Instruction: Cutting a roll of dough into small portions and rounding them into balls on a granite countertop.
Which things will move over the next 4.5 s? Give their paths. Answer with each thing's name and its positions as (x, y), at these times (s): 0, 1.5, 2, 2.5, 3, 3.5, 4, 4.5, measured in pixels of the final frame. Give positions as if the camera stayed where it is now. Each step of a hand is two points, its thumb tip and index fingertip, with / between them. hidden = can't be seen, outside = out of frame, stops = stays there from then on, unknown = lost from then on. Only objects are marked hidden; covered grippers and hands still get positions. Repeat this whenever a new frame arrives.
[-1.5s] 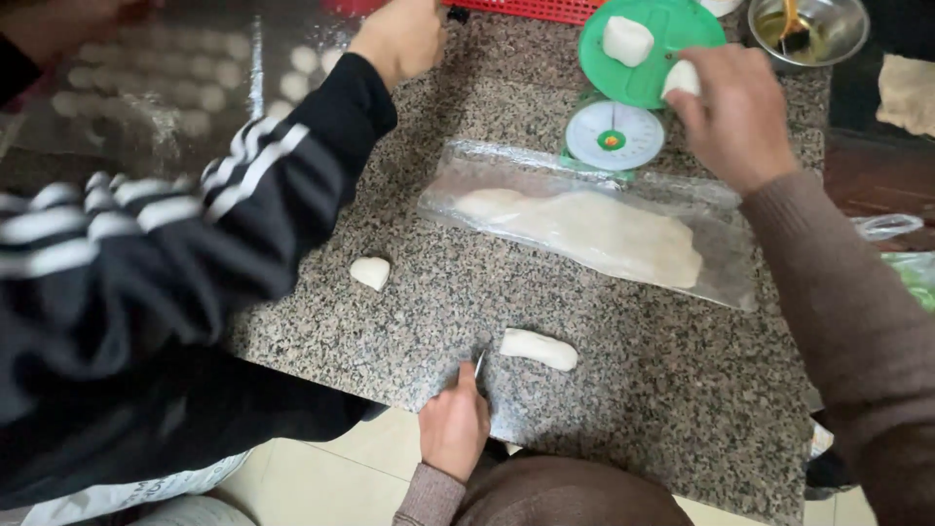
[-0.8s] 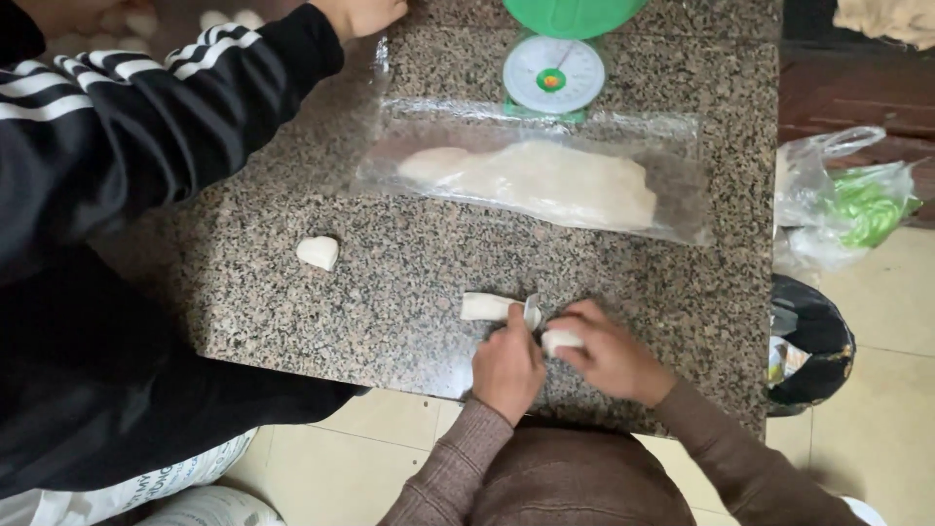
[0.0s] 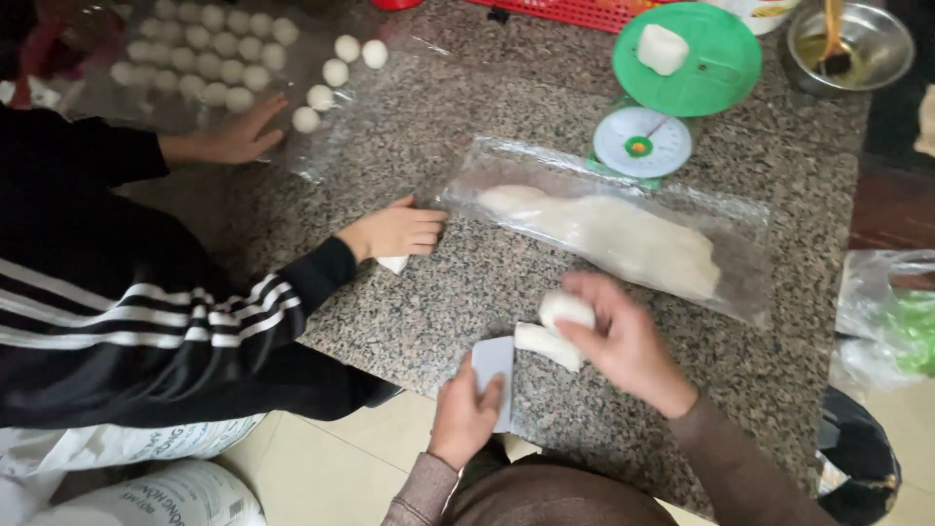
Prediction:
white plastic dough scraper: (494, 377) (503, 322) (530, 312) (485, 360) (478, 343) (475, 345) (539, 336) (555, 322)
small dough portion: (567, 310) (438, 247) stops
small dough portion: (662, 48) (662, 48) (662, 48) (662, 48) (662, 48) (643, 61) (594, 308) (581, 371)
squarish dough portion: hidden hidden (496, 325) (495, 327) (698, 65) (710, 62) (721, 59) (721, 59)
short piece of dough roll: (548, 345) (528, 336) (531, 336) (535, 337) (540, 337) (540, 337) (540, 337) hidden
left hand: (501, 377)/(487, 354) (501, 359)/(496, 327) (533, 346)/(531, 323) (478, 399)/(473, 364) (470, 371)/(465, 341) (466, 371)/(467, 342) (555, 362)/(534, 339) (573, 351)/(554, 326)
right hand: (565, 330)/(565, 287) (528, 353)/(531, 338) (524, 348)/(527, 336) (488, 338)/(482, 318) (670, 67)/(693, 29) (639, 70)/(663, 53) (593, 307)/(587, 293) (573, 376)/(556, 329)

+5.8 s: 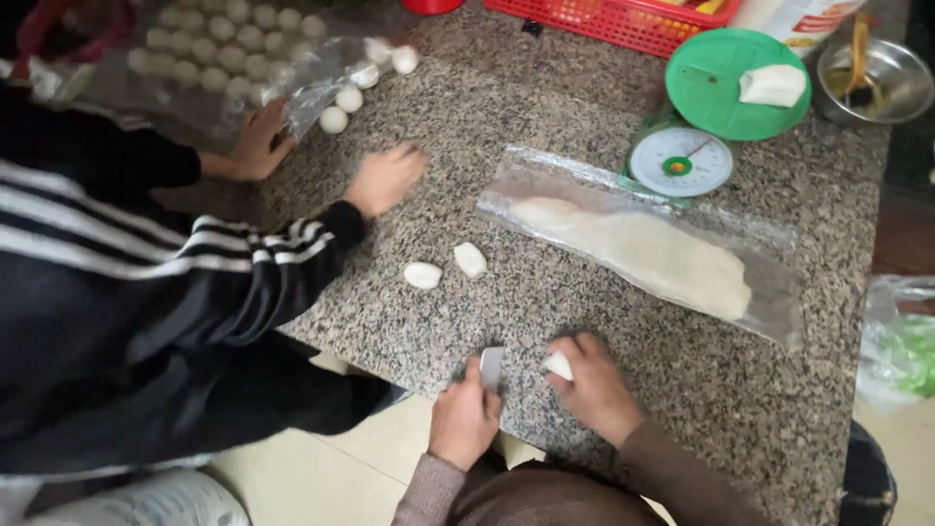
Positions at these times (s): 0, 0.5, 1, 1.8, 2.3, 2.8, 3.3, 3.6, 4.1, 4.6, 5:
white plastic dough scraper: (491, 370) (445, 386) (503, 224) (613, 181) (566, 137) (665, 186) (768, 274) (768, 278) (762, 285) (758, 299) hidden
clear plastic sheet: (643, 244) (643, 244) (650, 228) (679, 178) (652, 186) stops
short piece of dough roll: (558, 365) (480, 339) stops
left hand: (484, 396)/(476, 360) (455, 375)/(454, 364) (517, 216)/(493, 208) (613, 183)/(612, 170) (580, 126)/(564, 129) (671, 193)/(673, 182) (749, 266)/(793, 264) (753, 268)/(784, 266) (736, 280)/(759, 279) (732, 288)/(757, 295) (716, 253)/(743, 257)
right hand: (545, 375)/(546, 354) (536, 329)/(548, 290) (780, 315)/(787, 323) (807, 199)/(806, 203) (763, 194)/(780, 200) (722, 274)/(767, 281) (718, 281)/(764, 288) (719, 280)/(753, 291) (727, 279)/(750, 295) (723, 285)/(747, 294) (686, 282)/(740, 295)

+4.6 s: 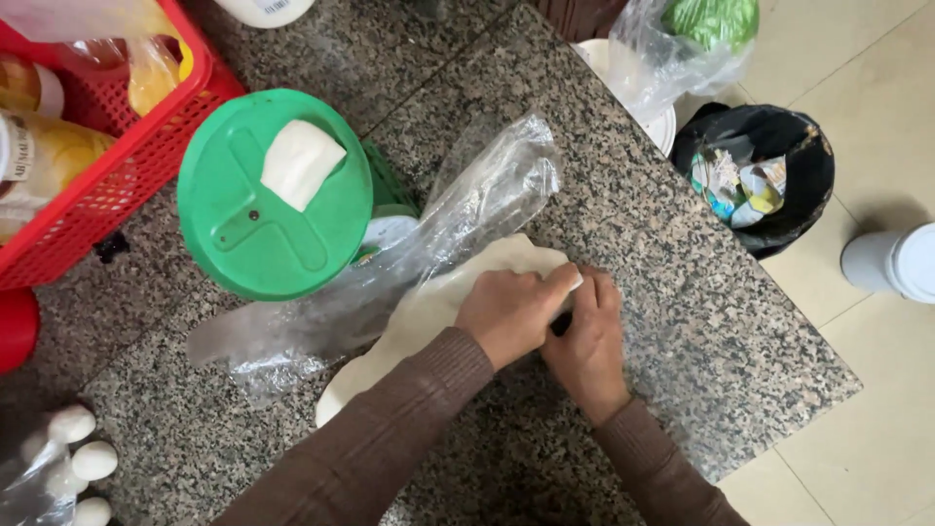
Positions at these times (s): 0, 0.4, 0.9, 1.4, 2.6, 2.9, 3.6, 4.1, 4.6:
white plastic dough scraper: (573, 286) hidden hidden hidden hidden hidden (322, 431) (390, 516) outside
long dough strip: hidden (491, 336) (487, 346) (487, 346) (467, 372) (458, 407) (450, 421) (457, 394) (520, 491)
left hand: (544, 305)/(568, 282) (493, 314)/(517, 282) (444, 350)/(481, 318) (465, 345)/(487, 307) (368, 393)/(395, 359) (332, 444)/(350, 412) (325, 448)/(324, 422) (401, 503)/(389, 478) outside
right hand: (535, 303)/(561, 283) (507, 354)/(557, 304) (453, 355)/(507, 330) (467, 373)/(503, 347) (387, 434)/(403, 380) (410, 485)/(405, 440) (379, 515)/(355, 474) (473, 437)/(447, 392) outside/(554, 450)

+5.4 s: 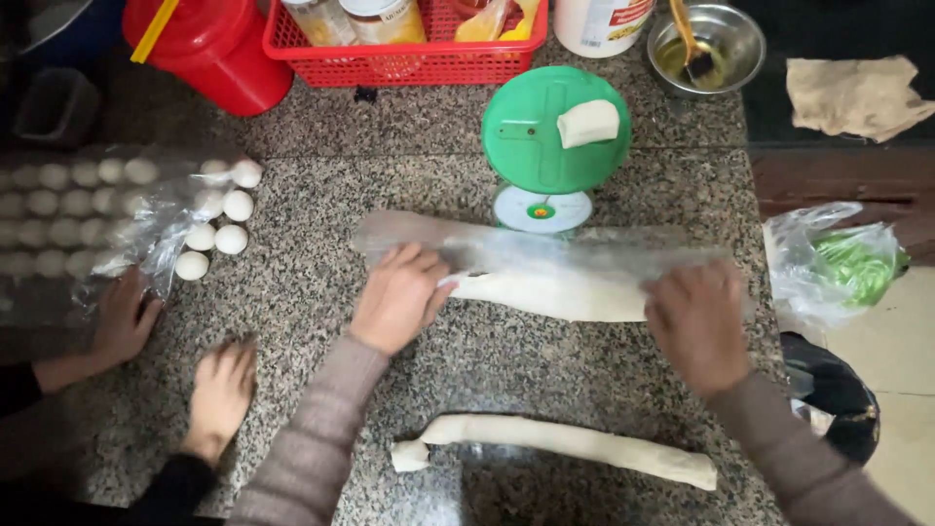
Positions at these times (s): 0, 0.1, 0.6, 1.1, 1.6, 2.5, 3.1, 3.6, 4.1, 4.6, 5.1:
white plastic dough scraper: (450, 281) (447, 308) (422, 477) (406, 446) outside (453, 401) (414, 473) (413, 470) (420, 442) (431, 399) (393, 488)
clear plastic sheet: (552, 263) (544, 277) (539, 300) stops
squarish dough portion: (587, 123) (587, 123) (587, 123) (587, 123) (587, 123) (587, 123) (587, 123) (587, 123) (570, 172) (448, 364) (387, 407)
short piece of dough roll: (409, 456) (409, 456) (409, 456) (409, 456) (402, 459) (477, 370) (410, 410) (508, 143) (544, 120) stops
long dough strip: (567, 438) (567, 438) (566, 455) (566, 465) stops
left hand: (460, 276)/(448, 279) (462, 314)/(448, 316) (419, 469)/(404, 454) (418, 474)/(411, 464) outside/(350, 525) (450, 434)/(447, 407) (407, 516)/(405, 476) (407, 512)/(402, 478) (400, 455)/(425, 439) (416, 414)/(422, 406) (377, 517)/(378, 502)
right hand: (646, 299)/(648, 290) (643, 340)/(639, 329) (539, 431)/(534, 390) (481, 458)/(464, 423) (390, 492)/(392, 459) (465, 378)/(463, 362) (405, 423)/(414, 408) (509, 169)/(517, 137) (558, 183)/(568, 167) (437, 372)/(443, 350) (373, 432)/(375, 406)

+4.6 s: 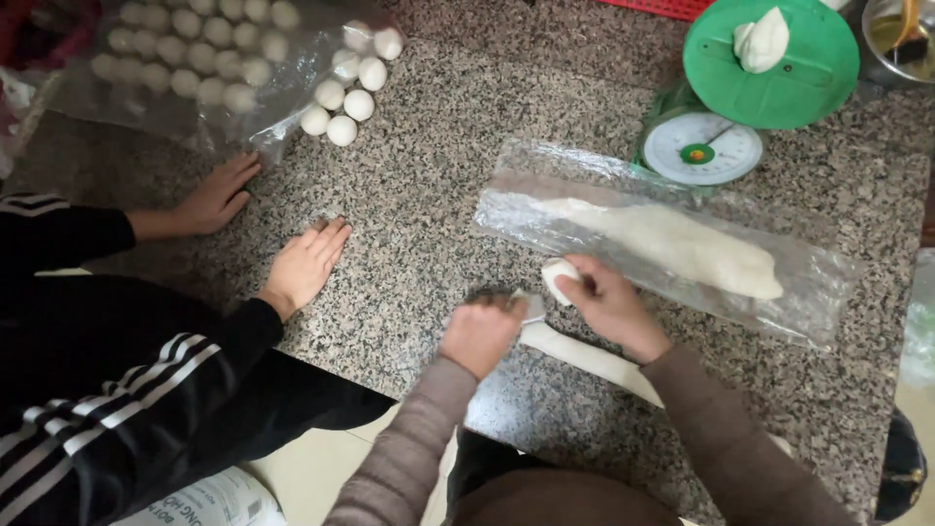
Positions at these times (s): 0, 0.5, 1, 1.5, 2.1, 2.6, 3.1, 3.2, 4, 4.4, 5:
white plastic dough scraper: (529, 308) (472, 378) (465, 369) (530, 323) (594, 357) (584, 378) (539, 379) (537, 380) (595, 349) (575, 351) (549, 373)
squarish dough portion: (560, 279) (488, 303) (419, 263) (419, 263) hidden hidden hidden hidden hidden hidden hidden
short piece of dough roll: (761, 39) (761, 39) (761, 39) (761, 39) (761, 39) (761, 39) (761, 39) (761, 39) (691, 201) (633, 313) (582, 318)
long dough strip: (647, 384) (647, 384) (647, 384) (681, 412) (691, 408) (710, 427) (722, 425) stops
oblong dough portion: hidden hidden hidden hidden (561, 343) (561, 343) (623, 207) (686, 149) (807, 87) stops
left hand: (511, 318)/(518, 313) (451, 399)/(455, 385) (467, 397)/(457, 375) (537, 365)/(527, 331) (583, 385)/(585, 362) (574, 394)/(585, 360) (526, 412)/(526, 383) (523, 412)/(525, 383) (585, 386)/(587, 354) (558, 373)/(565, 353) (530, 390)/(530, 379)
right hand: (557, 279)/(560, 264) (480, 316)/(485, 295) (486, 311)/(496, 261) (583, 381)/(587, 341) (596, 371)/(590, 352) (586, 374)/(585, 349) (608, 232)/(622, 181) (659, 166)/(691, 119) (683, 203)/(699, 172) (640, 308)/(631, 287) (581, 322)/(581, 304)

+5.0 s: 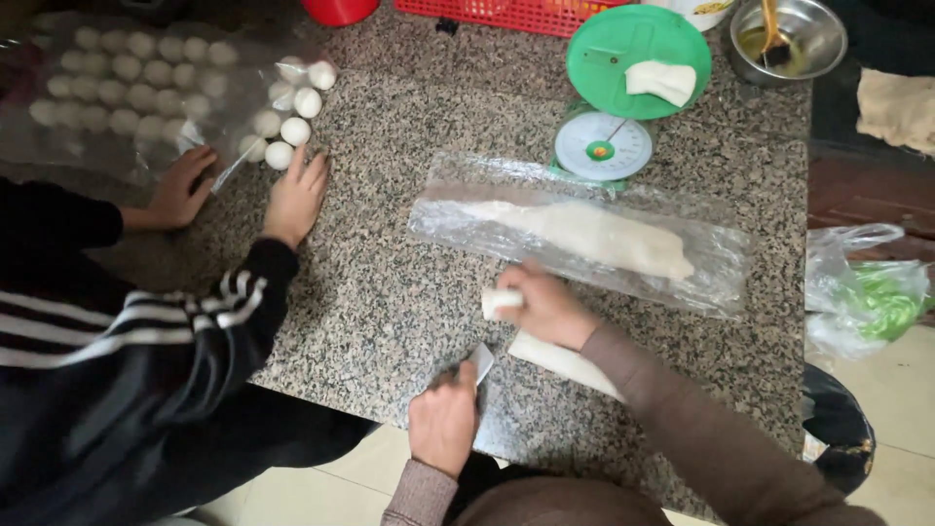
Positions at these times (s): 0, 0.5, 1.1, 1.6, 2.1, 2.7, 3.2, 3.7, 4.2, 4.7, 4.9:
white plastic dough scraper: (481, 362) (474, 359) (533, 338) (447, 370) (447, 372) (566, 386) (561, 384) (401, 357) (464, 349) (480, 314) (462, 382)
short piece of dough roll: (501, 302) (622, 65) stops
long dough strip: (602, 380) (602, 380) (602, 380) (602, 380) (602, 380) (608, 384) (608, 381) (520, 370) (518, 370) (539, 372) (542, 373)
oblong dough portion: (660, 80) (645, 80) (589, 255) (501, 313) (357, 265) hidden hidden hidden hidden hidden hidden
left hand: (463, 381)/(463, 370) (467, 375)/(459, 362) (507, 340)/(519, 337) (436, 381)/(439, 375) (430, 388)/(433, 384) (555, 401)/(556, 379) (544, 397)/(552, 378) (408, 372)/(395, 354) (460, 377)/(451, 350) (485, 355)/(479, 335) (454, 402)/(454, 384)
right hand: (500, 306)/(499, 290) (640, 83)/(654, 78) (588, 234)/(580, 231) (502, 323)/(500, 303) (364, 275)/(355, 238) (612, 409)/(630, 356) (599, 400)/(612, 385) (515, 394)/(512, 340) (482, 375)/(480, 352) (478, 374)/(474, 346) (467, 364)/(466, 339)

